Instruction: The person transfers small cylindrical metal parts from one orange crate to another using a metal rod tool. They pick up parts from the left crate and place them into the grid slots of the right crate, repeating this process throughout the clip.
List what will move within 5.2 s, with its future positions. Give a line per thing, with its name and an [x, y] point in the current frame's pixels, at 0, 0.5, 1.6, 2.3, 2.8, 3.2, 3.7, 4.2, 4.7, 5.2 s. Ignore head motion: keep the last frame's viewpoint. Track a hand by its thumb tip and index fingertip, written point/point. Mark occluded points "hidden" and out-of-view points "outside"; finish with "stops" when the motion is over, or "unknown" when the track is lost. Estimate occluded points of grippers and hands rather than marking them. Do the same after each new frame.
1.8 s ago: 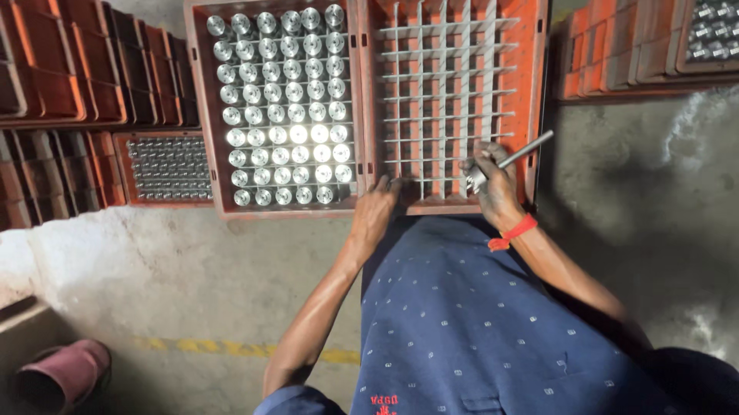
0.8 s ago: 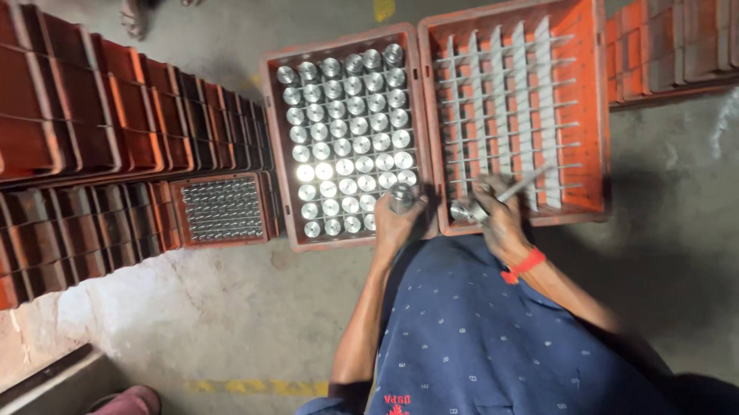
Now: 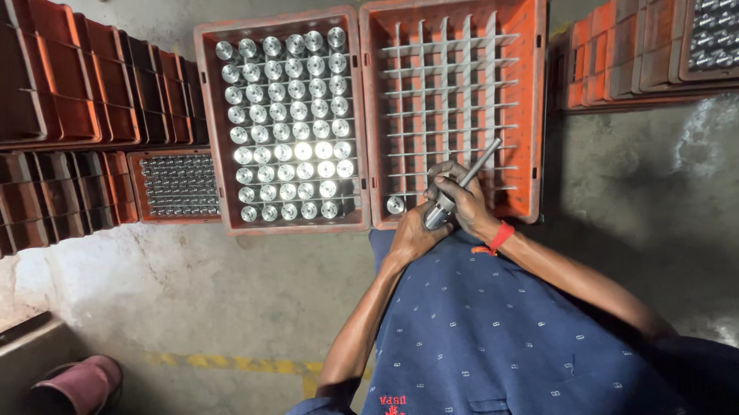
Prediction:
metal rod tool with toothed head: [471, 174] [502, 163] [473, 178] [514, 163] [510, 192] [497, 195] [486, 171] [531, 164] [523, 186] [497, 184]
cylindrical metal part: [435, 217] [416, 208] [414, 201] stops
cylindrical metal part: [344, 168] [344, 168] [390, 188] [431, 205] [437, 200] stops
cylindrical metal part: [342, 150] [342, 150] [342, 150] [342, 150] [342, 150] [322, 168] [438, 203] [449, 202] [458, 200] [458, 200]
cylindrical metal part: [341, 128] [341, 128] [341, 128] [341, 128] [341, 128] [341, 128] [341, 128] [341, 128] [341, 128] [309, 146]
left hand: [449, 229]/[440, 212] [410, 222]/[412, 198] [407, 192]/[390, 174] [432, 219]/[423, 192] [347, 176]/[338, 153] [342, 174]/[322, 159] [447, 209]/[435, 196] [449, 216]/[440, 187] [353, 162]/[345, 144] [342, 148]/[321, 130]
right hand: [435, 180]/[432, 174] [470, 158]/[470, 148] [439, 177]/[440, 167] [484, 158]/[481, 150] [483, 182]/[483, 174] [466, 190]/[465, 183] [452, 166]/[453, 158] [502, 156]/[501, 149] [497, 178]/[497, 171] [469, 180]/[468, 173]

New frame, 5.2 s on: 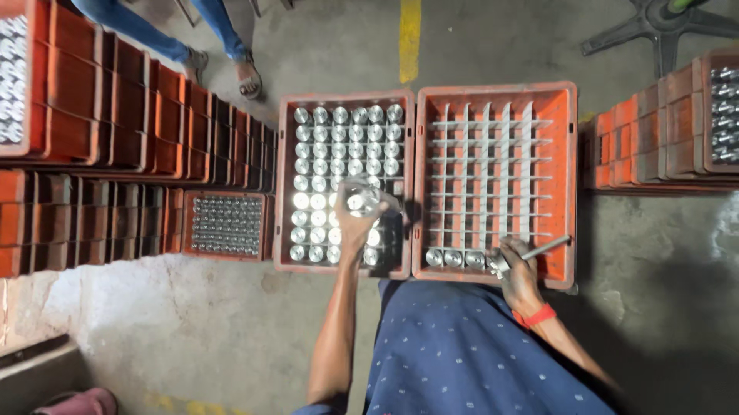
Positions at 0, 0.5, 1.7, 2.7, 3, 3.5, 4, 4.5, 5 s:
metal rod tool with toothed head: [530, 254] [516, 233] [565, 266] [525, 237] [525, 244] [598, 249] [571, 275] [544, 277] [517, 231]
cylindrical metal part: [361, 201] [471, 265] [512, 264] stops
cylindrical metal part: [391, 167] [391, 167] [391, 167] [469, 263] [489, 266] [527, 274] [531, 271] [535, 268] [538, 265]
cylindrical metal part: [391, 150] [391, 150] [391, 150] [391, 150] [391, 150] [391, 150] [391, 150] [377, 163] [468, 261]
left hand: [390, 206]/[372, 188] [481, 274]/[472, 259] [385, 199]/[373, 186] [479, 269]/[467, 259] [501, 278]/[486, 253] [513, 287]/[527, 275] [391, 167]/[376, 150] [391, 174]/[371, 159] [474, 269]/[465, 254]
right hand: [503, 247]/[502, 240] [483, 230]/[483, 222] [536, 254]/[536, 245] [493, 231]/[491, 224] [492, 239]/[489, 233] [568, 236]/[568, 228] [545, 259]/[546, 251] [516, 265]/[514, 258] [483, 227]/[482, 219]

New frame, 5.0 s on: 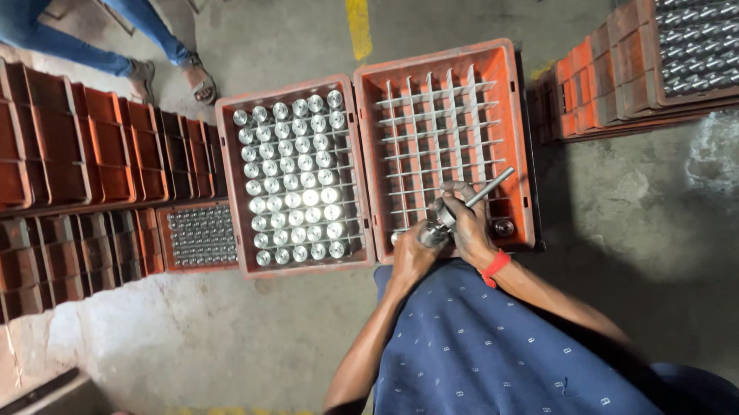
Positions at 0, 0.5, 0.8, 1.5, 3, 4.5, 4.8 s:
metal rod tool with toothed head: [478, 197] [495, 193] [506, 205] [511, 231] [517, 203] [474, 207] [496, 194]
cylindrical metal part: [434, 235] [421, 238] [392, 224] stops
cylindrical metal part: [337, 120] [337, 120] [337, 120] [337, 120] [414, 222] stops
cylindrical metal part: [335, 99] [335, 99] [335, 99] [335, 99] [335, 99] [442, 240] [444, 237]
left hand: [443, 241]/[432, 228] [431, 248]/[415, 228] [388, 243]/[396, 219] [351, 126]/[331, 102] [397, 244]/[411, 217] [458, 255]/[449, 239] [458, 250]/[442, 229]
right hand: [444, 198]/[442, 190] [464, 191]/[462, 186] [480, 199]/[478, 193] [485, 224]/[483, 217] [490, 196]/[489, 190] [439, 210]/[436, 206] [466, 196]/[463, 189]

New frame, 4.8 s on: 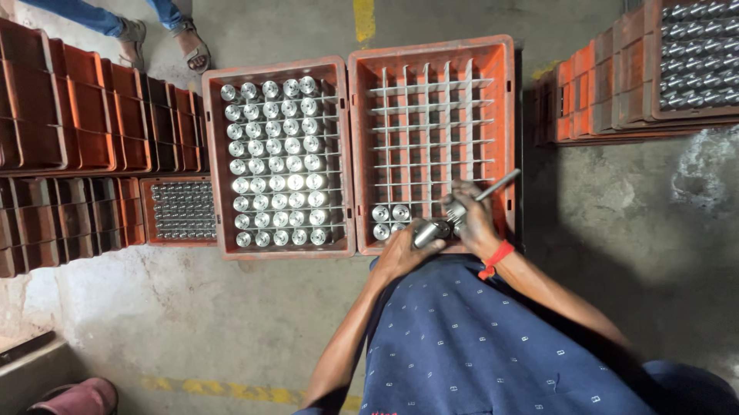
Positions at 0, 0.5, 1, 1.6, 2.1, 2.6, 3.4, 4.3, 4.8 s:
metal rod tool with toothed head: [484, 194] [504, 212] [480, 216] [469, 197] [510, 196] [513, 214] [472, 210] [508, 213] [565, 223]
cylindrical metal part: [428, 233] [419, 211] stops
cylindrical metal part: [318, 236] [318, 236] [309, 225] [424, 232] [441, 228] [439, 211] stops
cylindrical metal part: [318, 217] [318, 217] [318, 217] [318, 217] hidden hidden [295, 208] [472, 242] [482, 237]
left hand: [441, 246]/[428, 224] [373, 241]/[378, 221] [321, 227]/[301, 214] [434, 240]/[424, 223] [449, 241]/[437, 217] [360, 236]/[356, 215] [319, 208]/[316, 194] [482, 257]/[462, 236] [483, 256]/[482, 229]
right hand: [454, 192]/[452, 186] [476, 206]/[477, 200] [454, 212]/[453, 205] [438, 196]/[436, 188] [483, 191]/[484, 185] [484, 208]/[483, 200] [444, 209]/[441, 199] [478, 210]/[475, 202] [544, 207]/[544, 203]

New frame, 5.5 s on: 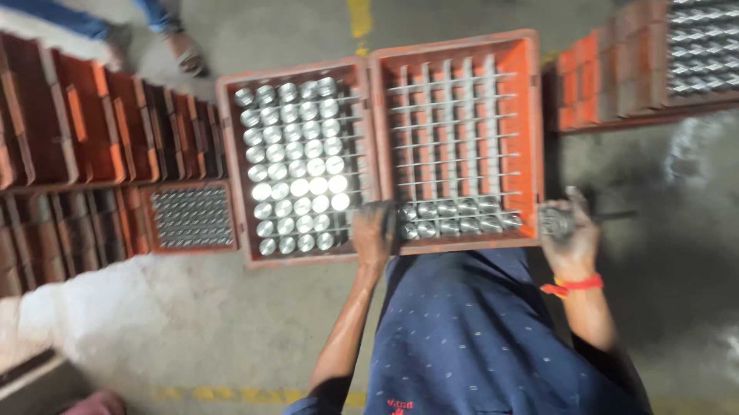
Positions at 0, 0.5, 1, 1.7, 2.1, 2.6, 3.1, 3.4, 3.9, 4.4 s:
metal rod tool with toothed head: [587, 219] [492, 203] [484, 186] [561, 173] [579, 190] [515, 189] [496, 180] [485, 197] [519, 176] [509, 188]
cylindrical metal part: [339, 202] [339, 202] [404, 202] [477, 213] [509, 203] stops
cylindrical metal part: [337, 183] [337, 183] [337, 183] [337, 183] [337, 183] [337, 183] [432, 207] [452, 224] [400, 196] [404, 193]
left hand: [388, 223]/[383, 204] [346, 205]/[322, 185] [421, 204]/[405, 194] [482, 225]/[469, 198] [452, 215]/[457, 200] [342, 183]/[324, 168] [446, 212]/[435, 198] [462, 238]/[454, 222] [394, 215]/[402, 187] [342, 158]/[322, 144]
right hand: [574, 195]/[569, 191] [463, 200]/[452, 208] [453, 186]/[450, 177] [527, 164]/[528, 155] [559, 175]/[553, 169] [493, 187]/[482, 195] [465, 180]/[463, 172] [449, 195]/[447, 190] [491, 172]/[491, 165] [481, 181]/[478, 174]

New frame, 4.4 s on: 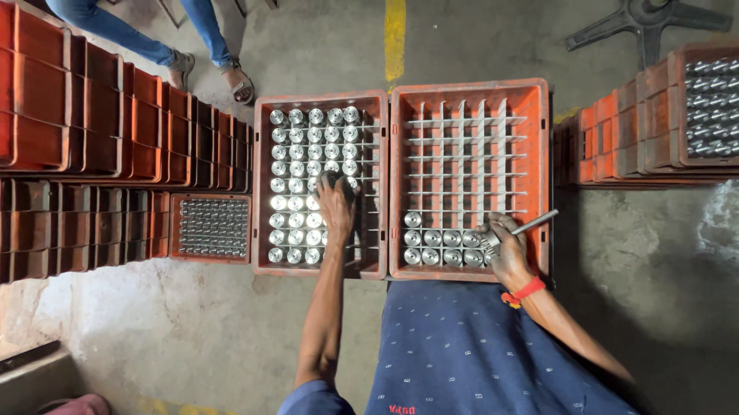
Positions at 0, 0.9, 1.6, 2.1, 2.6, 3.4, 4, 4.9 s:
metal rod tool with toothed head: [521, 231] [495, 230] [535, 225] [531, 241] [517, 246] [502, 231] [537, 243] [501, 222]
cylindrical metal part: [350, 184] [455, 263] [434, 232] [432, 222] stops
cylindrical metal part: [350, 168] [350, 168] [350, 168] [350, 168] [332, 190] [457, 262] [450, 224] [450, 224]
cylindrical metal part: [350, 151] [350, 151] [350, 151] [350, 151] [350, 151] [350, 151] [350, 151] [430, 232]
left hand: [360, 185]/[343, 170] [468, 277]/[462, 265] [434, 250]/[427, 221] [357, 178]/[339, 163] [354, 189]/[339, 177] [471, 281]/[460, 258] [374, 201]/[369, 175] [443, 242]/[434, 230]
right hand: [493, 221]/[491, 214] [461, 225]/[460, 218] [505, 213]/[504, 207] [504, 232]/[503, 225] [487, 239]/[485, 232] [474, 226]/[471, 220] [508, 235]/[507, 226] [472, 218]/[470, 210]

